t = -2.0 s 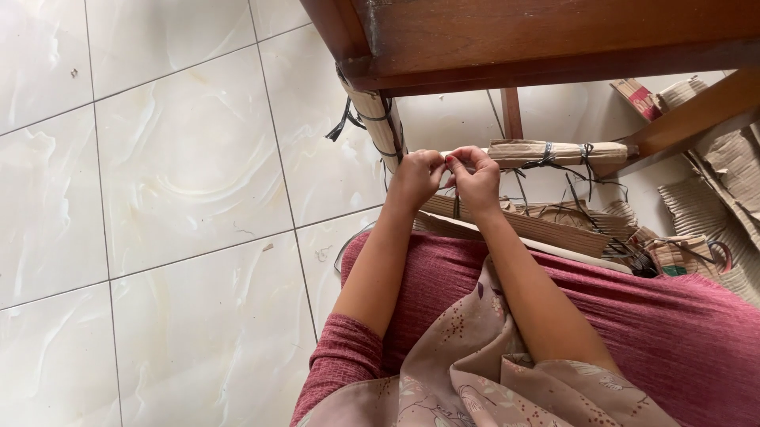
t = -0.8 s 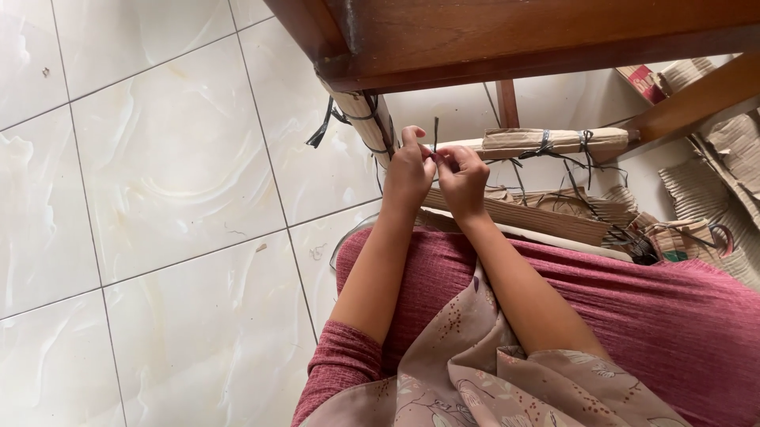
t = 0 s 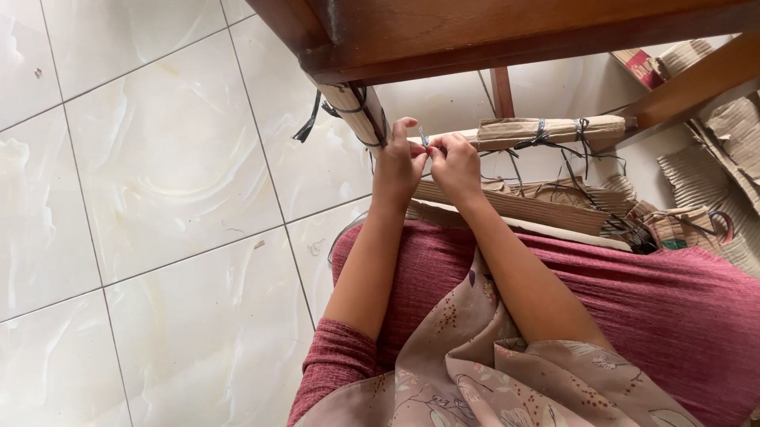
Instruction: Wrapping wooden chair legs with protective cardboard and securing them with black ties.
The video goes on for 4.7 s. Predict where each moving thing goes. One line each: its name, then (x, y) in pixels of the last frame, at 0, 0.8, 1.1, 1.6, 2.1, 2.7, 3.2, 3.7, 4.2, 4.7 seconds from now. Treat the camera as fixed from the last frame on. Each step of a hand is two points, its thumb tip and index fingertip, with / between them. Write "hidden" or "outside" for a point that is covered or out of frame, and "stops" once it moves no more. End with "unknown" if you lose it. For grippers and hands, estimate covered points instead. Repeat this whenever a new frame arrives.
folded corrugated cardboard strip: (511, 208) (511, 208) (511, 208) (520, 206) (549, 214) outside outside (740, 75) (711, 81) (684, 93)
left hand: (424, 157)/(416, 125) (422, 157)/(416, 131) (415, 158)/(411, 140) (448, 177)/(444, 152) (531, 235)/(544, 241) (556, 226)/(575, 231) (583, 229)/(595, 238) (578, 229)/(590, 240) (572, 223)/(597, 219) (561, 179)/(550, 124)
right hand: (430, 148)/(429, 151) (427, 149)/(425, 151) (435, 147)/(435, 147) (521, 241)/(524, 212) (607, 220)/(579, 206) outside outside (667, 126)/(700, 126) (652, 121)/(688, 90) (633, 121)/(665, 96)

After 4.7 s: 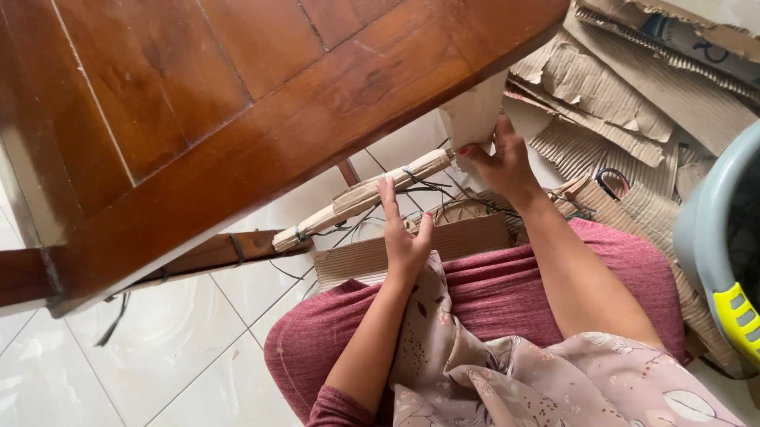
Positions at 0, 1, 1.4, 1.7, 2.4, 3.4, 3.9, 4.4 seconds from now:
folded corrugated cardboard strip: (473, 116) (415, 159) (425, 168) (431, 187) (430, 191) (373, 183) (343, 190) (343, 190)
black tie: hidden hidden hidden hidden (494, 203) (482, 183) (459, 196) (536, 123)
left hand: (427, 217)/(389, 178) (463, 256)/(447, 218) (442, 214)/(423, 203) (446, 212)/(426, 208) (467, 202)/(442, 205) (468, 200)/(459, 170) (472, 199)/(467, 184) (451, 195)/(444, 183)
right hand: (449, 152)/(466, 119) (412, 190)/(440, 142) (426, 197)/(441, 159) (462, 209)/(467, 159) (498, 212)/(505, 206) (505, 207)/(491, 189) (473, 226)/(468, 211) (546, 137)/(538, 141)

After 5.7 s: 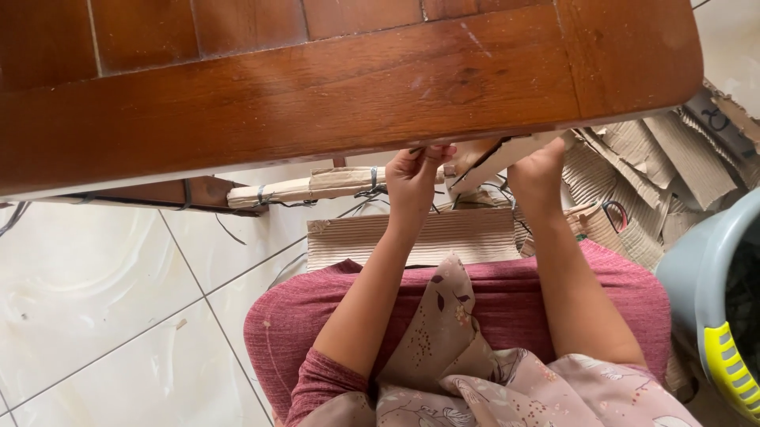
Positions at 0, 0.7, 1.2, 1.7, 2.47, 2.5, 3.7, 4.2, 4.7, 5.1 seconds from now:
black tie: (418, 151) (466, 165) (482, 164) (497, 188) (509, 197) (509, 196) (491, 164) (490, 158) (496, 163) (499, 153)
left hand: (439, 142)/(446, 147) (456, 194)/(471, 195) (476, 240)/(507, 231) (489, 176)/(498, 168) (515, 183)/(523, 176) (513, 183)/(521, 176) (496, 171)/(492, 152) (489, 174)/(483, 163) (443, 169)/(448, 172) (426, 159)/(421, 158)
right hand: (520, 141)/(518, 133) (518, 169)/(526, 168) (479, 199)/(475, 191) (499, 206)/(484, 205) (514, 259)/(481, 255) (521, 262)/(489, 259) (514, 176)/(502, 178) (507, 172)/(499, 175) (533, 168)/(533, 180) (565, 132)/(557, 141)

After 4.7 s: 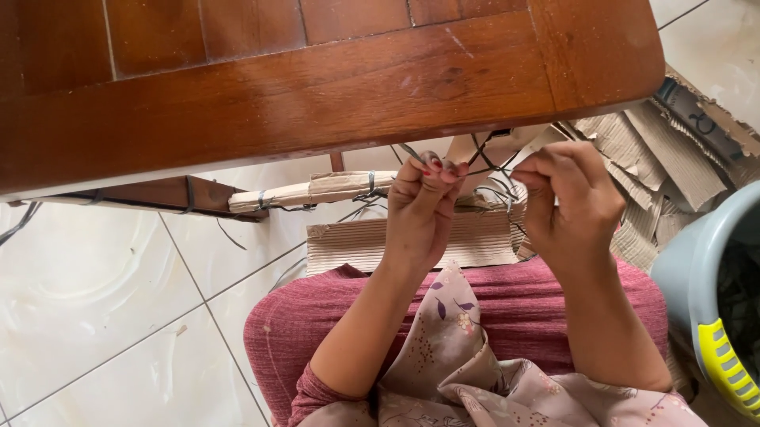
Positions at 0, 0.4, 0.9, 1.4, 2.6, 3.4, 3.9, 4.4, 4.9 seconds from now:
black tie: (484, 159) (488, 150) (486, 149) (501, 153) (498, 164) stops
left hand: (435, 167)/(440, 169) (418, 157)/(414, 156) (466, 152)/(465, 144) (483, 158)/(487, 152) (488, 165)/(490, 163) (482, 164)/(483, 159) (484, 165)/(487, 162) (475, 181)/(497, 149) (479, 184)/(484, 151)
right hand: (520, 163)/(520, 174) (549, 128)/(542, 137) (535, 130)/(536, 139) (527, 153)/(534, 170) (511, 182)/(501, 191) (585, 259)/(567, 235) (498, 171)/(496, 177) (490, 170)/(491, 169) (490, 167)/(486, 174)

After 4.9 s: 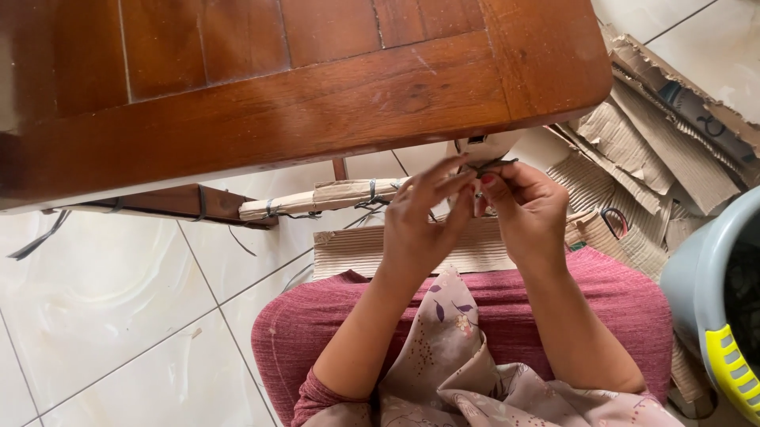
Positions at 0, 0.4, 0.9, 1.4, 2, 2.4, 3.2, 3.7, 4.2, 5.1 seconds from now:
black tie: hidden hidden hidden hidden hidden (522, 230) (550, 164) (544, 181) (502, 168) (474, 201)
left hand: (467, 189)/(469, 158) (468, 186)/(434, 169) (464, 186)/(431, 174) (452, 176)/(419, 172) (465, 297)/(464, 277) (469, 292)/(475, 281) (477, 285)/(482, 273) (417, 204)/(422, 182) (433, 161)/(437, 152) (454, 208)/(465, 206)
right hand: (480, 174)/(476, 180) (483, 177)/(481, 176) (486, 172)/(487, 179) (511, 161)/(510, 165) (538, 273)/(537, 270) (524, 236)/(521, 229) (550, 172)/(552, 174) (538, 131)/(540, 137) (489, 144)/(489, 141) (475, 214)/(470, 212)

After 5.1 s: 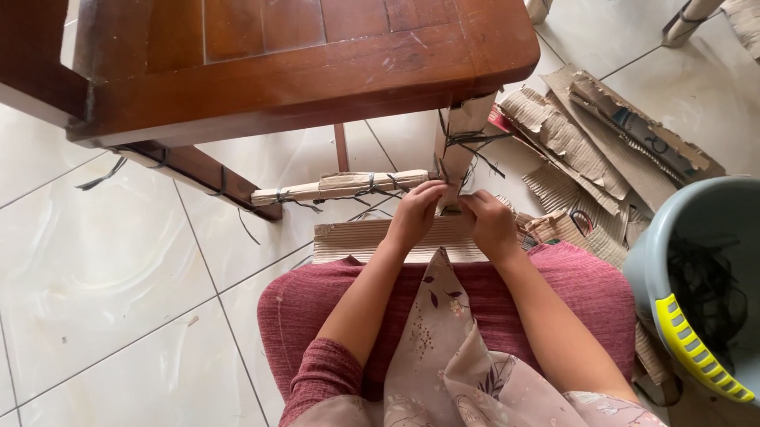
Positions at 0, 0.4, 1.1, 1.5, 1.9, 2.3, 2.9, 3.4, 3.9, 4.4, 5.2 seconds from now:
black tie: (461, 190) (461, 184) (454, 188) (456, 187) (455, 185) (457, 186) (453, 176) (456, 175) (463, 176) stops
left hand: (444, 194)/(453, 192) (453, 197)/(454, 198) (444, 189)/(447, 190) (448, 191)/(449, 194) (449, 195)/(448, 198) (450, 194)/(449, 199) (424, 176)/(427, 182) (440, 183)/(440, 191) (455, 183)/(451, 183) (464, 181)/(456, 183) (454, 181)/(453, 181)
right hand: (461, 202)/(458, 201) (450, 204)/(450, 201) (457, 193)/(455, 189) (458, 194)/(456, 193) (450, 186)/(457, 191) (465, 180)/(456, 196) (477, 173)/(464, 187) (478, 165)/(472, 174) (477, 164)/(474, 175) (467, 181)/(468, 189) (470, 188)/(476, 189)

